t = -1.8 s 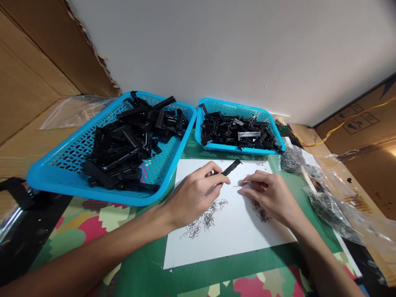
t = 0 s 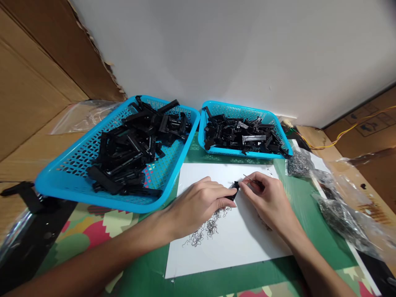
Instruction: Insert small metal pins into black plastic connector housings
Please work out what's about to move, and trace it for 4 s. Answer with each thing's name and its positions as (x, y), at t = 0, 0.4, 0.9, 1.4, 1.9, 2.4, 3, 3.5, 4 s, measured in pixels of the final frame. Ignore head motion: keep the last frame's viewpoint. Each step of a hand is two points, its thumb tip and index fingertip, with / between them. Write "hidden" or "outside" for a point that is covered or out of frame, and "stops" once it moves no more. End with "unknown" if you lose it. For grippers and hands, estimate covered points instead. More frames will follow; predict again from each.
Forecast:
black plastic connector housing: (233, 191) (233, 192) (232, 190) (234, 192) (234, 192) (229, 174) (287, 135) (240, 131) hidden
left hand: (236, 204)/(236, 201) (233, 200)/(238, 199) (231, 197)/(239, 195) (233, 203)/(239, 194) (228, 195)/(239, 190) (228, 182)/(228, 174) (222, 185)/(230, 184) (218, 184)/(226, 191) (218, 180)/(219, 170)
right hand: (241, 183)/(242, 188) (240, 182)/(246, 193) (250, 178)/(241, 178) (248, 173)/(250, 179) (245, 176)/(249, 182) (268, 173)/(260, 169) (282, 140)/(285, 134) (238, 134)/(231, 126) (152, 154)/(144, 159)

